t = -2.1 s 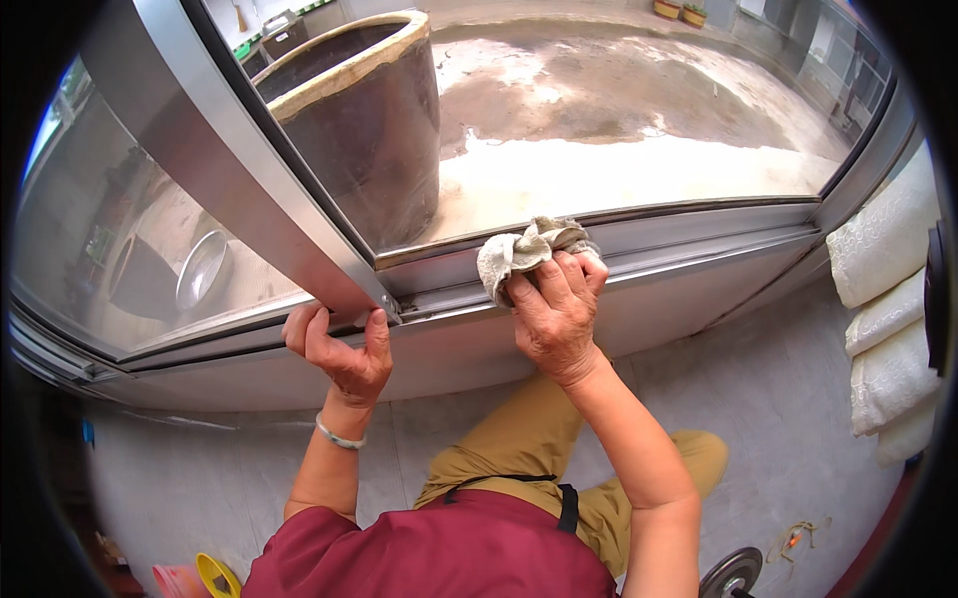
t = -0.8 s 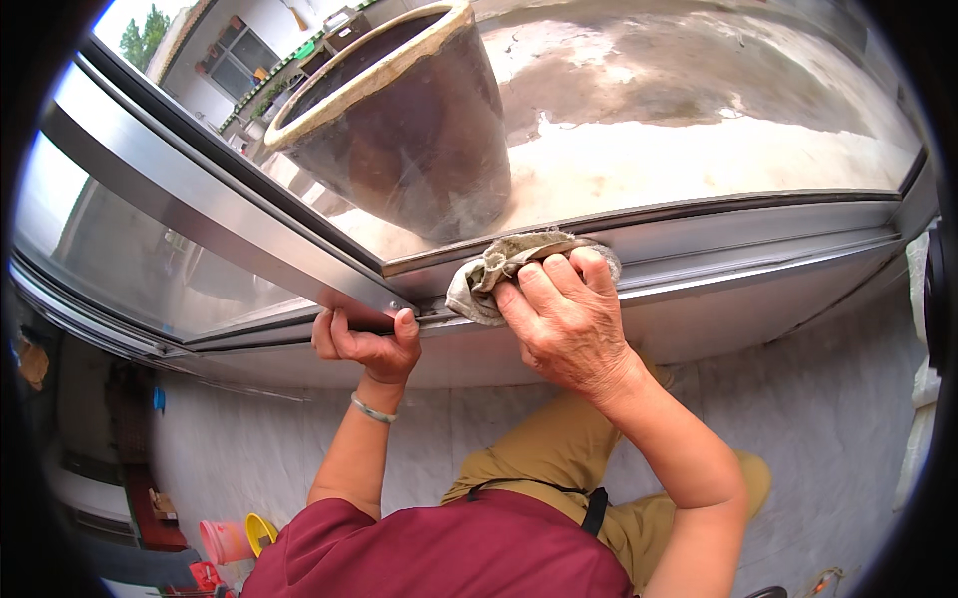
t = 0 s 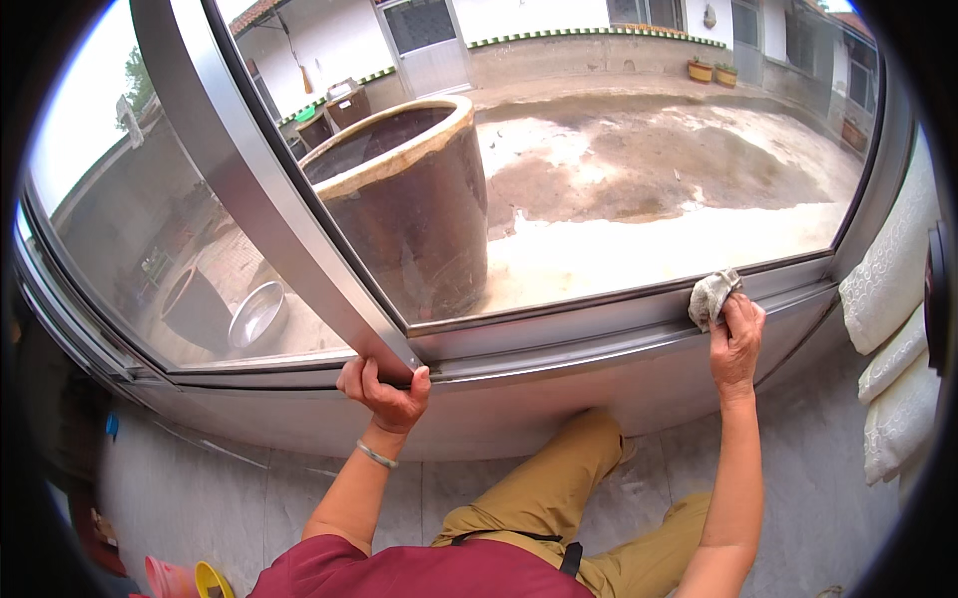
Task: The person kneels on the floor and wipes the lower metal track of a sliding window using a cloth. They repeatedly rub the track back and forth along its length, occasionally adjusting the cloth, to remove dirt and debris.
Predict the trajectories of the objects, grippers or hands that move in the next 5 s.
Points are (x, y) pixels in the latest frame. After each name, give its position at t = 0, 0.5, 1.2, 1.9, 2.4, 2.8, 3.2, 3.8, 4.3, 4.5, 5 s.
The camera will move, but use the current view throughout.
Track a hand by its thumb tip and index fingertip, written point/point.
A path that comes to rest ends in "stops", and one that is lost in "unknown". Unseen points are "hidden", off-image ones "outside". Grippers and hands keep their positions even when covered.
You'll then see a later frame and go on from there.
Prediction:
grey-beige cleaning cloth: (713, 295) (698, 287) (755, 306) (807, 263) (835, 253) (834, 253) (828, 253) (811, 259) (830, 257) (804, 264) (832, 252)
left hand: (424, 370)/(370, 359) (426, 371)/(397, 362) (536, 376)/(547, 334) (513, 375)/(524, 347) (489, 387)/(503, 357) (491, 388)/(509, 360) (493, 383)/(512, 355) (497, 377)/(510, 352) stops
right hand: (714, 317)/(714, 302) (684, 314)/(690, 303) (761, 303)/(762, 293) (786, 265)/(799, 264) (819, 264)/(832, 256) (827, 266)/(834, 253) (824, 267)/(828, 247) (800, 277)/(804, 260) (822, 277)/(824, 260) (799, 288)/(800, 266) (822, 269)/(831, 255)

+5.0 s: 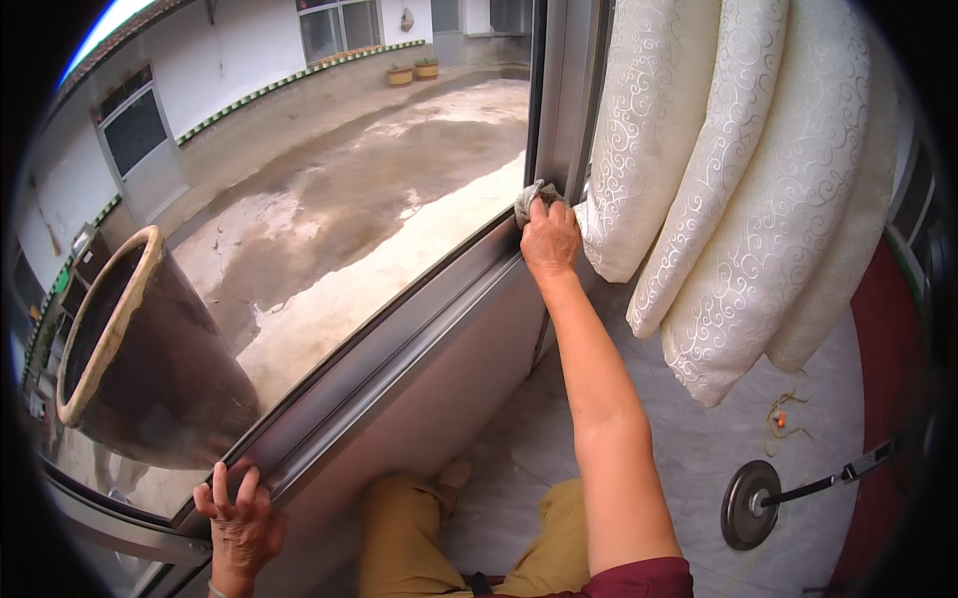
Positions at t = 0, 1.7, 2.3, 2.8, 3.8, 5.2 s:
grey-beige cleaning cloth: (534, 199) (540, 191) (495, 236) (362, 350) (421, 328) (440, 301)
left hand: (271, 518)/(257, 493) (275, 511)/(262, 488) (278, 514)/(262, 490) (283, 512)/(269, 491) (398, 359)/(420, 329) (410, 326)/(424, 294)
right hand: (530, 221)/(534, 202) (525, 205)/(538, 193) (470, 243)/(491, 238) (331, 371)/(361, 333) (509, 445)/(506, 441) (513, 489)/(512, 478)

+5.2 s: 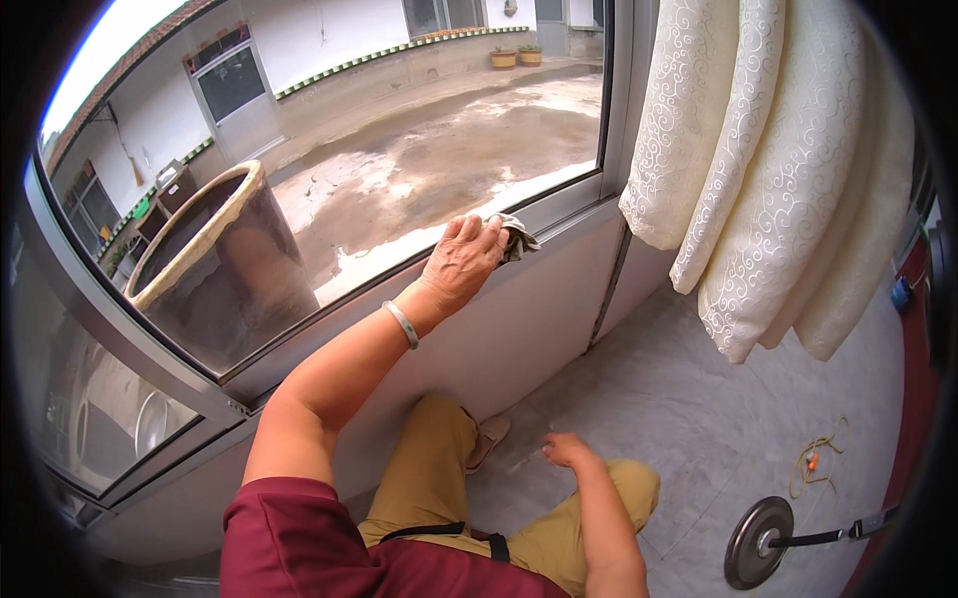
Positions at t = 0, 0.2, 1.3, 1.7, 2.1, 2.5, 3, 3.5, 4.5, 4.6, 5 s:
grey-beige cleaning cloth: (513, 238) (432, 276) (282, 370) (284, 368) (288, 366) (360, 321) (513, 237) (556, 186) (408, 296) (370, 318) (275, 371)
left hand: (484, 255)/(500, 229) (402, 301)/(415, 267) (284, 403)/(290, 374) (273, 375)/(273, 360) (270, 366)/(273, 350) (341, 324)/(347, 302) (496, 239)/(503, 221) (595, 190)/(597, 182) (383, 302)/(387, 277) (346, 325)/(347, 300) (256, 381)/(253, 360)
right hand: (543, 449)/(545, 439) (540, 450)/(543, 439) (532, 459)/(535, 449) (541, 454)/(545, 449) (534, 458)/(535, 450) (529, 458)/(532, 452) (531, 458)/(534, 454) (537, 461)/(540, 458) (552, 458)/(555, 455) stops

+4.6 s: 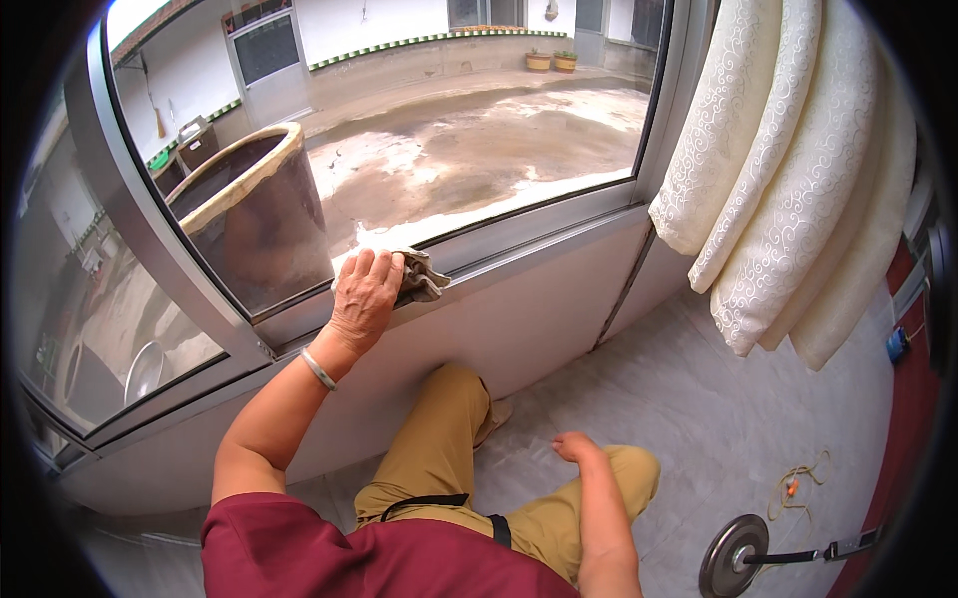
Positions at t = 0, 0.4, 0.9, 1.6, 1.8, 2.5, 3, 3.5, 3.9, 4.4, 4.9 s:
grey-beige cleaning cloth: (416, 277) (311, 317) (334, 309) (491, 248) (538, 234) (398, 280) (320, 319) (320, 321) (323, 311) (390, 283) (475, 249)
left hand: (392, 280)/(397, 257) (289, 324)/(291, 303) (315, 312)/(319, 292) (473, 251)/(480, 231) (520, 237)/(527, 218) (372, 295)/(380, 263) (299, 333)/(292, 303) (301, 340)/(290, 309) (304, 319)/(303, 293) (375, 290)/(378, 269) (461, 250)/(466, 235)
right hand: (551, 445)/(553, 441) (552, 444)/(554, 441) (541, 444)/(542, 442) (538, 434)/(540, 430) (542, 412)/(541, 400) (481, 257)/(502, 226) (454, 260)/(459, 238) (445, 272)/(440, 245) (435, 282)/(422, 257) (547, 389)/(541, 377) (528, 418)/(524, 411)

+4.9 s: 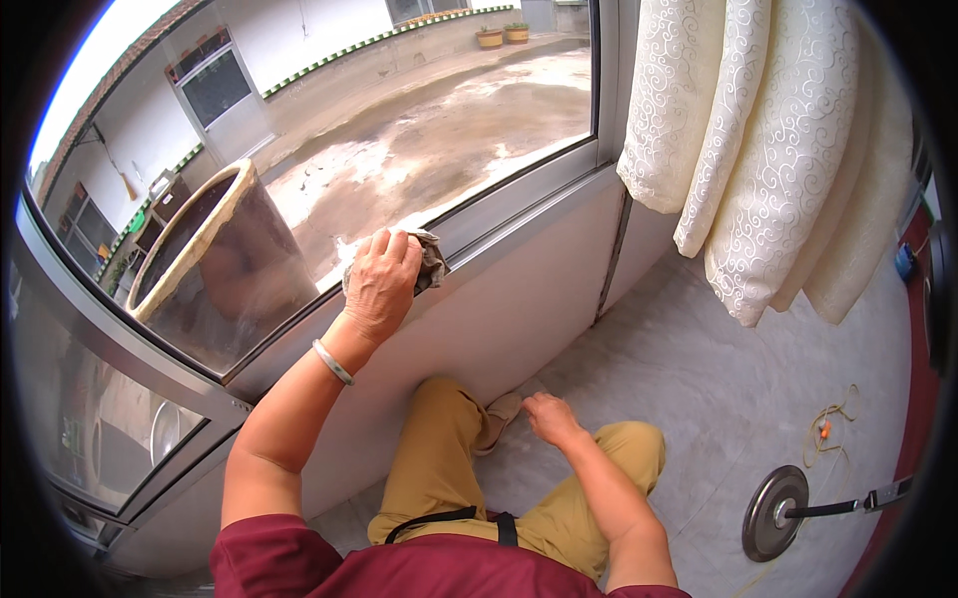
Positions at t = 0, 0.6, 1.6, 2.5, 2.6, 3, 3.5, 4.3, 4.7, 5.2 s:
grey-beige cleaning cloth: (424, 259) (543, 184) (563, 176) (314, 363) (284, 384) (297, 401) (319, 387) (452, 289) (431, 296) (471, 273)
left hand: (409, 263)/(410, 246) (531, 182)/(533, 175) (552, 195)/(553, 187) (289, 378)/(298, 355) (269, 397)/(275, 375) (284, 416)/(277, 374) (311, 388)/(296, 363) (450, 284)/(430, 282) (417, 338)/(409, 290) (454, 290)/(441, 272)
right hand: (532, 415)/(527, 408) (537, 424)/(537, 422) (558, 422)/(557, 416) (564, 428)/(565, 423) (564, 427)/(565, 423) (563, 429)/(565, 425) (558, 430)/(558, 427) (549, 432)/(550, 429) (560, 438)/(561, 434) (544, 436)/(544, 432)

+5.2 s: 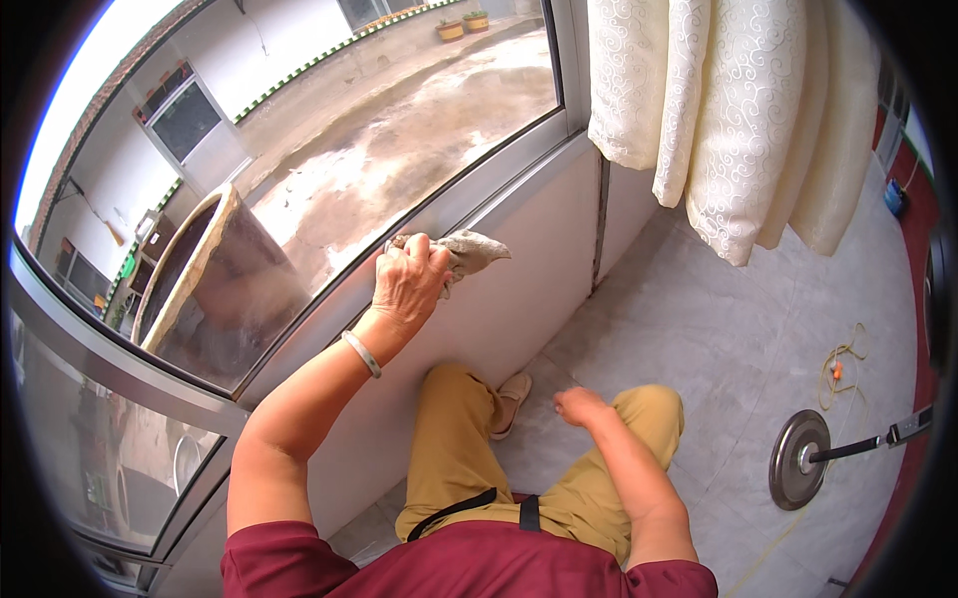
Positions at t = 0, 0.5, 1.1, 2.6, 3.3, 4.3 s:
grey-beige cleaning cloth: (461, 254) (503, 196) (531, 156) (463, 215) (287, 362) (333, 449)
left hand: (447, 274)/(432, 258) (506, 212)/(486, 209) (574, 150)/(566, 146) (460, 232)/(442, 235) (299, 383)/(285, 385) (280, 430)/(304, 414)
right hand: (558, 409)/(557, 405) (560, 415)/(562, 409) (556, 423)/(559, 418) (591, 407)/(591, 404) (592, 407)/(593, 404) (378, 481)/(353, 419)

